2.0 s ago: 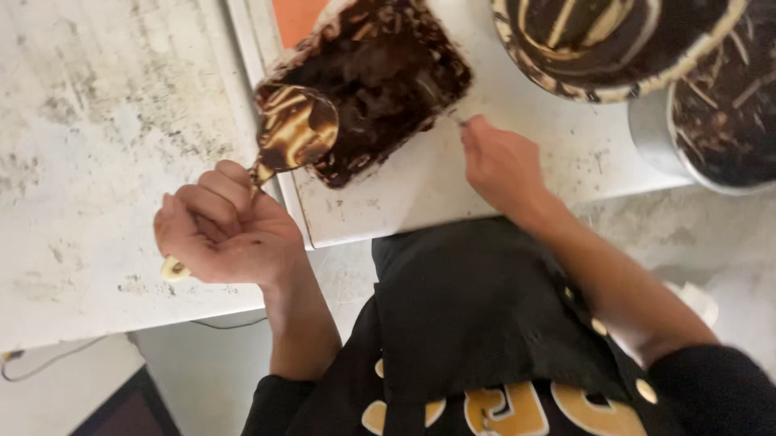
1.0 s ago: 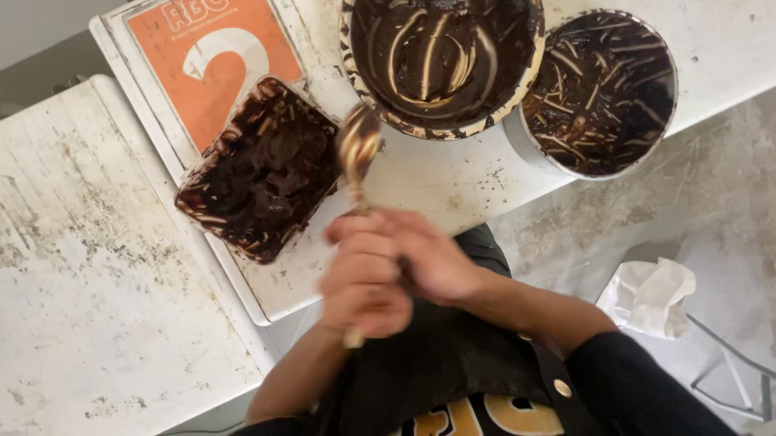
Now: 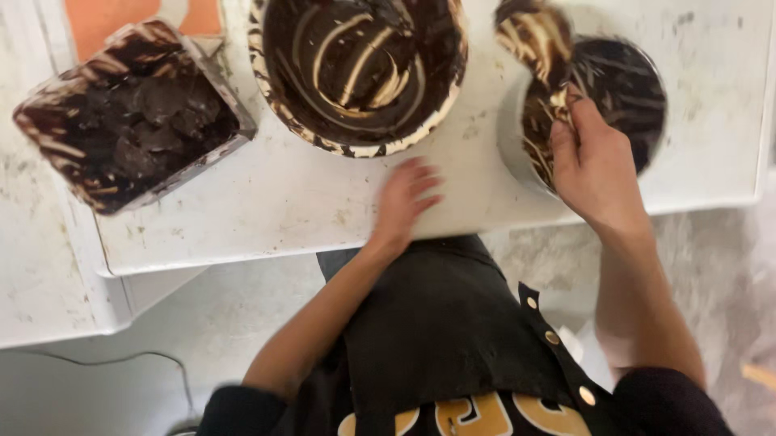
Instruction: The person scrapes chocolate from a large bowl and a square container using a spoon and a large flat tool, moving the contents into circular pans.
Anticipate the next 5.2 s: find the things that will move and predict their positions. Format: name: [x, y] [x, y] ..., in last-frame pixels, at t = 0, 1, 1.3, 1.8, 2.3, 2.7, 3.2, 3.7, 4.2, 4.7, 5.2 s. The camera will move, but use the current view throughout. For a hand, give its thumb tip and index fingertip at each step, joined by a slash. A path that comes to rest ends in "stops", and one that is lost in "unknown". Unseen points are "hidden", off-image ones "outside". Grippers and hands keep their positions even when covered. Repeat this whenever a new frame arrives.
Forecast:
large cream plastic serving spoon: [552, 82] [460, 74] [425, 128] [421, 121] [440, 87] [411, 109] [410, 143] [427, 155] [468, 110] [395, 121] [426, 117]
large chocolate-coated metal mixing bowl: [358, 55] [399, 90] [394, 88] [397, 93] [397, 95] [400, 101] [401, 108] [412, 107] [408, 110] [424, 108] [426, 118]
left hand: [407, 168]/[422, 161] [369, 159]/[359, 129] [363, 160]/[327, 119] [367, 159]/[328, 116] [365, 160]/[341, 119] [368, 167]/[353, 132] [367, 170]/[357, 137] [371, 168]/[357, 132] [370, 173]/[363, 153] [368, 167]/[367, 155] [369, 173]/[367, 160]
right hand: [564, 116]/[568, 111] [496, 120]/[482, 90] [463, 166]/[459, 130] [444, 167]/[444, 122] [461, 132]/[463, 84] [440, 124]/[430, 124] [443, 157]/[436, 159] [448, 178]/[451, 176] [481, 135]/[480, 127] [419, 141]/[415, 159] [440, 142]/[445, 133]

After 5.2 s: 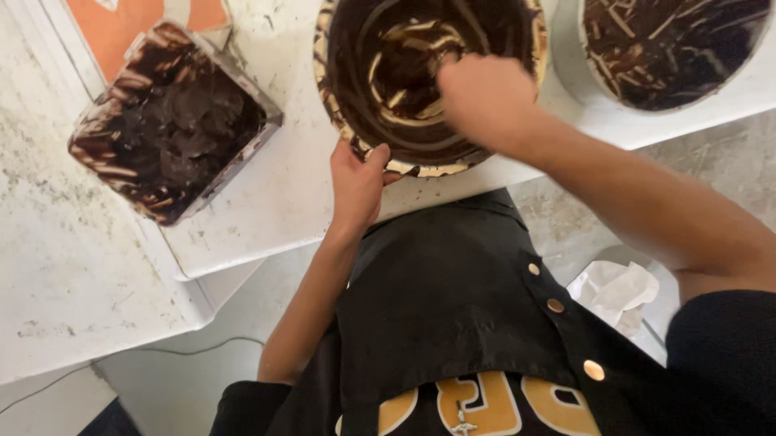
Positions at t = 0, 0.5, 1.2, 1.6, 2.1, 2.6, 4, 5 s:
large cream plastic serving spoon: [434, 63] [448, 47] [495, 64] [426, 111] [431, 45] [336, 98] [415, 64] [479, 120]
large chocolate-coated metal mixing bowl: [430, 67] [419, 88] [433, 88] [438, 94] [474, 61] [534, 37] [534, 37] [461, 66]
left hand: [382, 145]/[377, 130] [374, 157]/[323, 117] [386, 155]/[345, 115] [387, 150]/[356, 114] [405, 145]/[385, 113] [338, 193]/[349, 180] [387, 173]/[400, 168] [388, 72]/[370, 21]
right hand: [456, 90]/[460, 77] [478, 45]/[475, 36] [504, 79]/[507, 81] [454, 122]/[466, 131] [452, 104]/[461, 116] [355, 128]/[371, 126] [443, 130]/[442, 116] [512, 139]/[496, 118]

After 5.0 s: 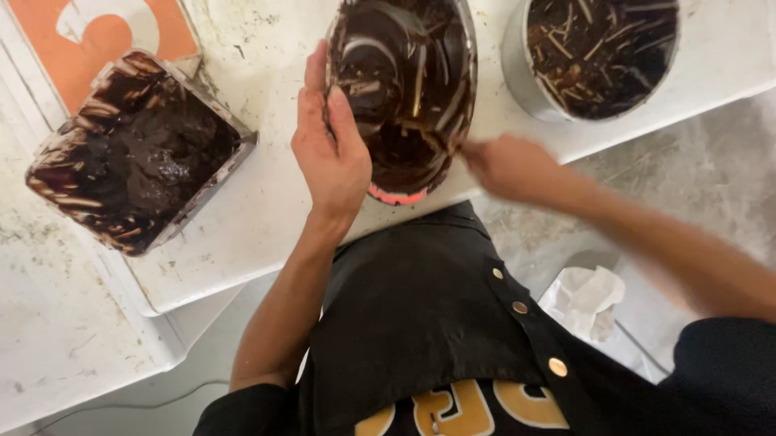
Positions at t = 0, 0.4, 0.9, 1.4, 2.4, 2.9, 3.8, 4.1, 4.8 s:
large cream plastic serving spoon: [434, 139] [422, 140] [423, 115] [445, 81] [433, 100] [428, 109] [373, 129] [434, 68] [427, 72]
large chocolate-coated metal mixing bowl: [400, 94] [389, 94] [388, 95] [396, 102] [401, 98] [398, 98] [379, 85] stops
left hand: [337, 101]/[317, 56] [328, 92]/[314, 50] [329, 98]/[322, 59] [332, 115]/[326, 72] [348, 128]/[352, 104] [342, 122]/[350, 109] [307, 124]/[318, 126] [307, 130]/[312, 113] [330, 132]/[330, 117]
right hand: [465, 156]/[451, 137] [459, 157]/[449, 135] [452, 147]/[446, 116] [466, 108]/[458, 106] unknown

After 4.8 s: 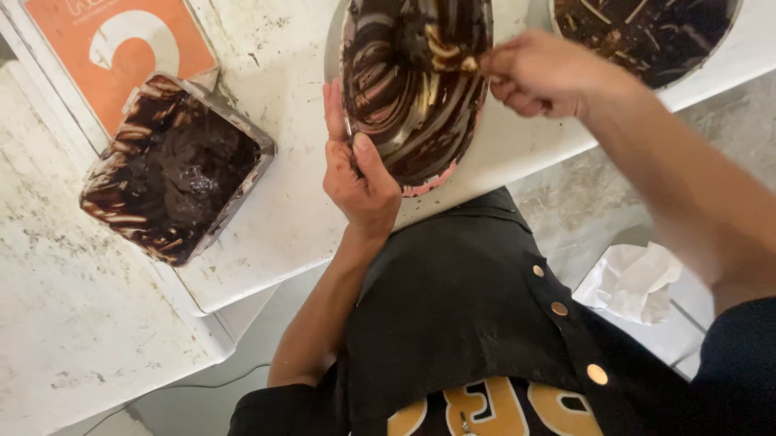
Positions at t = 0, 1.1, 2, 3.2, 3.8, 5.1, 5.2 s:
large cream plastic serving spoon: [458, 59] [473, 36] [420, 75] [477, 54] [501, 46] [476, 77] [465, 72]
large chocolate-coated metal mixing bowl: [410, 85] [436, 88] [448, 101] [452, 114] [430, 114] [433, 78] [446, 61]
left hand: [359, 138]/[358, 121] [339, 127]/[355, 152] [340, 123]/[352, 147] [336, 110]/[348, 119] [323, 108]/[329, 86] [345, 118]/[337, 92] [364, 107]/[351, 87]
right hand: [485, 68]/[487, 80] [494, 57]/[505, 64] [479, 96]/[468, 76] [506, 67]/[515, 67] [521, 66]/[536, 73] [509, 102]/[502, 123] [506, 87]/[493, 114]

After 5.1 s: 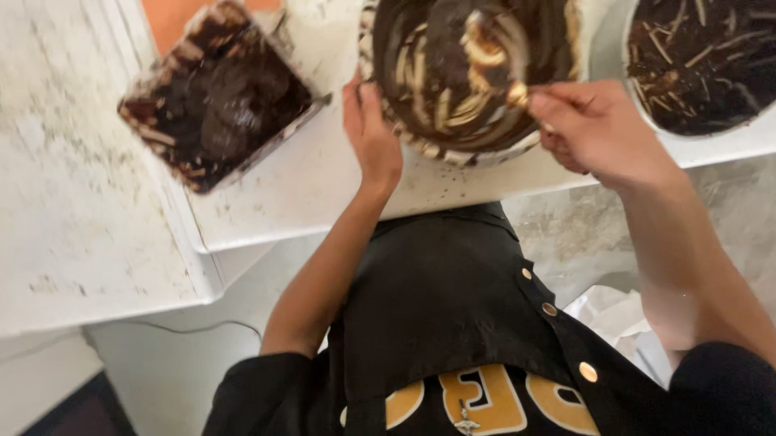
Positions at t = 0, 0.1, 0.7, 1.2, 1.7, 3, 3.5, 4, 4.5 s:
large cream plastic serving spoon: [503, 75] [497, 67] [295, 128] [301, 151] [302, 163] [291, 156] [286, 146] [312, 155] [312, 158]
small metal spoon: [319, 101] [319, 101] [319, 101] [364, 87] [296, 127] [270, 141] [302, 123] [342, 113] [340, 102]
large chocolate-coated metal mixing bowl: [469, 63] [483, 51] [548, 40] stops
left hand: [365, 90]/[361, 64] [385, 84]/[374, 63] [318, 145]/[339, 147] [297, 185]/[315, 169] [286, 203]/[308, 197] [286, 203]/[304, 208] [288, 200]/[280, 159] [280, 191]/[273, 162] [272, 189]/[274, 166]
right hand: [529, 105]/[517, 126] [532, 89]/[513, 113] [423, 106]/[427, 94] [458, 91]/[472, 91] [382, 130]/[399, 140] [383, 145]/[396, 152] [400, 136]/[420, 149] [421, 133]/[436, 155] [415, 120]/[432, 145]

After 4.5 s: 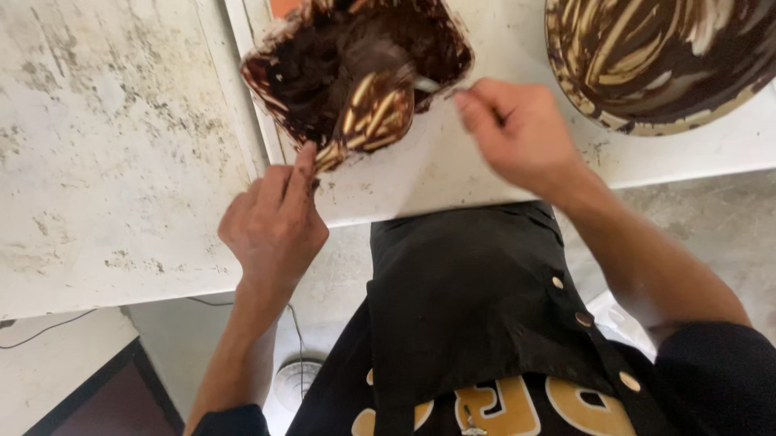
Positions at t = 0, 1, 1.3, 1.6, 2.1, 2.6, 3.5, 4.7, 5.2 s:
large cream plastic serving spoon: [349, 136] [358, 122] [348, 113] [354, 118] [366, 128] [357, 125] [341, 117] [350, 118] [275, 99]
small metal spoon: [427, 86] [430, 125] [411, 143] [463, 75] [425, 104] [425, 94] [387, 130] [440, 78] [437, 74]
left hand: [304, 166]/[310, 141] [330, 171]/[324, 137] [330, 172]/[322, 138] [337, 181]/[344, 187] [324, 178]/[362, 181] [325, 177]/[354, 179] [325, 180]/[344, 174] [327, 176]/[345, 171] [263, 170]/[282, 158]
right hand: [462, 104]/[477, 132] [455, 143]/[468, 155] [460, 156]/[473, 168] [492, 99]/[504, 124] [439, 120]/[455, 137] [447, 120]/[465, 134] [425, 144]/[443, 157] [454, 108]/[467, 124] [466, 82]/[481, 98]

